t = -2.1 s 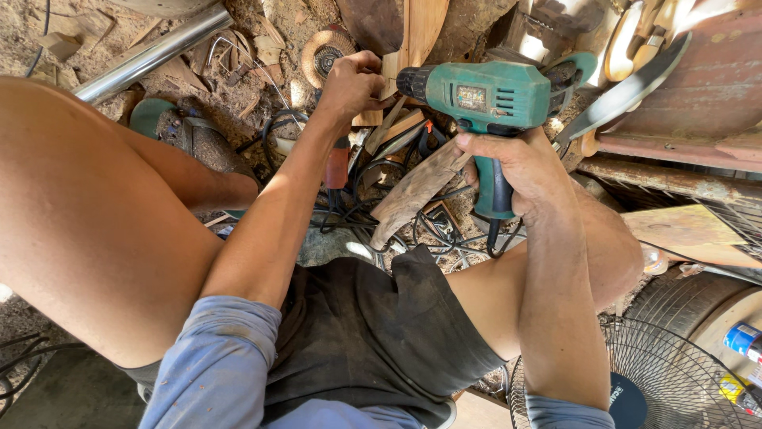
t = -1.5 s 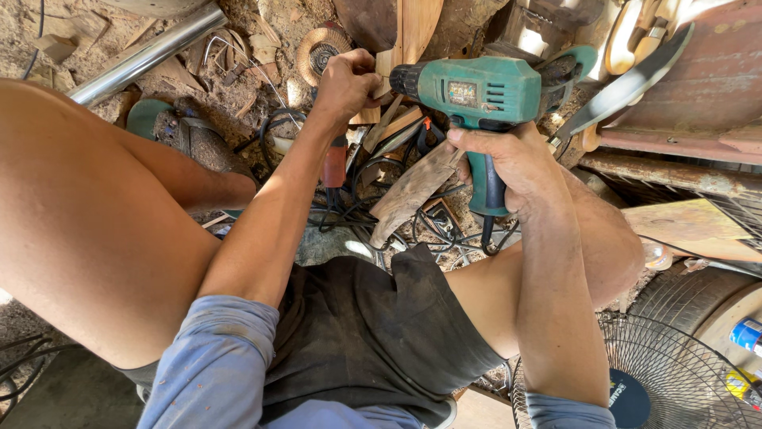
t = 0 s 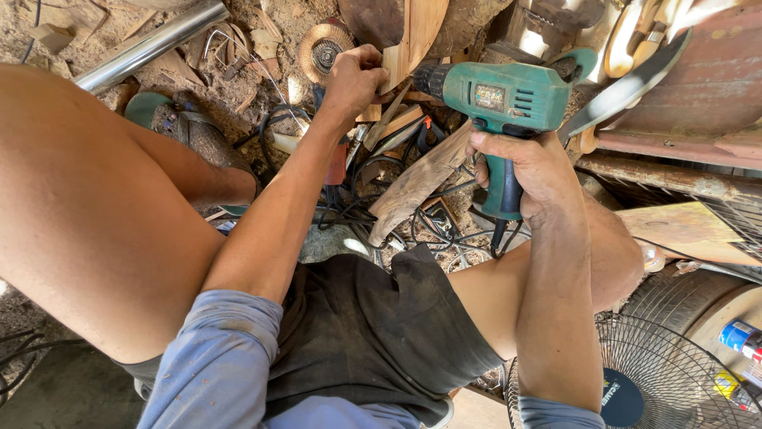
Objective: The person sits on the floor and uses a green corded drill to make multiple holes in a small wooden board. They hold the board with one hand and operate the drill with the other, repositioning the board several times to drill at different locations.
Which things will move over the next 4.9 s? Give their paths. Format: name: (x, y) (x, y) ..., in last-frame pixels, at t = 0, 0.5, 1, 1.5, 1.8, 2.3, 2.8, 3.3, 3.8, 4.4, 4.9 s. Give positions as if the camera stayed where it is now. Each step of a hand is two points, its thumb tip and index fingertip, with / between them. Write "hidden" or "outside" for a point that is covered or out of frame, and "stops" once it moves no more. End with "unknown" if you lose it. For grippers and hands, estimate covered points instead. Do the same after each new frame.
green corded drill: (504, 102) (510, 101) (503, 100) (505, 101) (500, 101) (485, 96) (479, 89) (472, 85) (483, 82) (516, 82) (492, 87)
left hand: (385, 72)/(389, 65) (385, 71)/(388, 68) (386, 71)/(388, 68) (386, 70)/(389, 63) (386, 67)/(385, 55) (384, 67)/(385, 56) (385, 62)/(387, 54) (384, 67)/(387, 63) (383, 73)/(383, 45) (384, 70)/(381, 52) (390, 69)/(390, 59)
right hand: (475, 137)/(476, 123) (479, 135)/(483, 119) (474, 136)/(477, 120) (475, 136)/(480, 121) (474, 137)/(478, 125) (461, 134)/(469, 117) (456, 127)/(464, 111) (448, 124)/(454, 100) (457, 120)/(470, 92) (485, 120)/(488, 100) (467, 127)/(470, 111)

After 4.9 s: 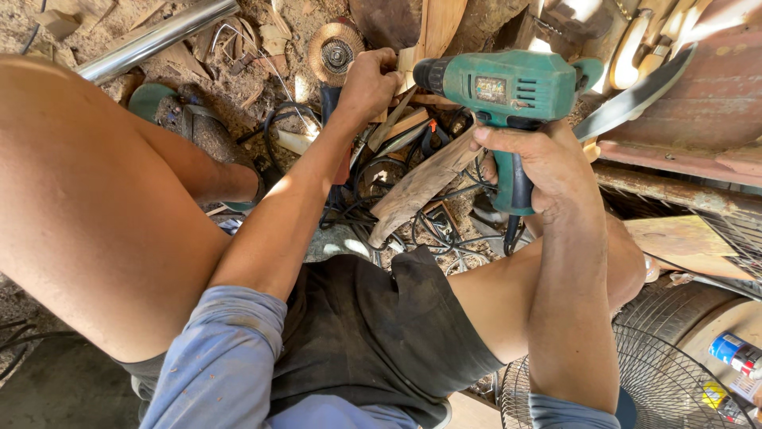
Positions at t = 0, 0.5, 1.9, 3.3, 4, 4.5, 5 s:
green corded drill: (507, 94) (498, 97) (473, 88) (616, 85) outside (709, 62) (622, 32)
curved light wooden board: (442, 18) (440, 18) (437, 13) outside outside outside outside
left hand: (401, 72)/(401, 62) (398, 86)/(402, 64) (393, 85)/(398, 65) (397, 78)/(393, 64) outside outside outside
right hand: (481, 133)/(483, 117) (473, 134)/(480, 118) (451, 127)/(456, 103) (559, 120)/(546, 83) (700, 102)/(676, 95) (647, 55)/(631, 56) (558, 74)/(577, 43)

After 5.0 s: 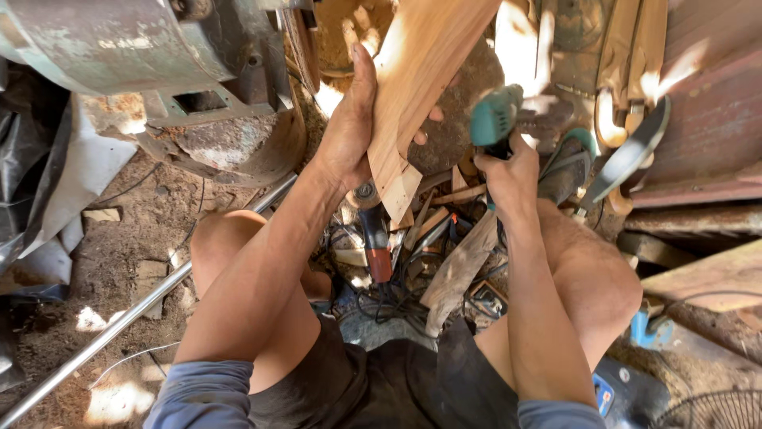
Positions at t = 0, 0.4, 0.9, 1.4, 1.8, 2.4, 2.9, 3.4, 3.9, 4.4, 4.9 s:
green corded drill: (495, 122) (469, 133) (458, 131) (445, 126) (437, 123) (437, 98) stops
curved light wooden board: (431, 48) (431, 53) (444, 32) outside outside outside (509, 17) (511, 32) (518, 32) (522, 34) (525, 36)
left hand: (357, 51)/(436, 66) (356, 57)/(446, 62) (355, 46)/(443, 67) (365, 32)/(458, 67) (414, 60)/(443, 51) (446, 97)/(450, 77) (451, 119)/(457, 91) (451, 141)/(458, 129) (442, 135)/(449, 117) (445, 146)/(451, 136) (456, 166)/(462, 150)
right hand: (479, 155)/(487, 133) (459, 174)/(475, 138) (438, 156)/(460, 116) (430, 137)/(431, 138) (418, 145)/(450, 111) (535, 121)/(500, 93) (519, 118)/(502, 99) (485, 111)/(475, 89) (484, 112)/(482, 81) (487, 110)/(476, 91) (497, 102)/(489, 71)

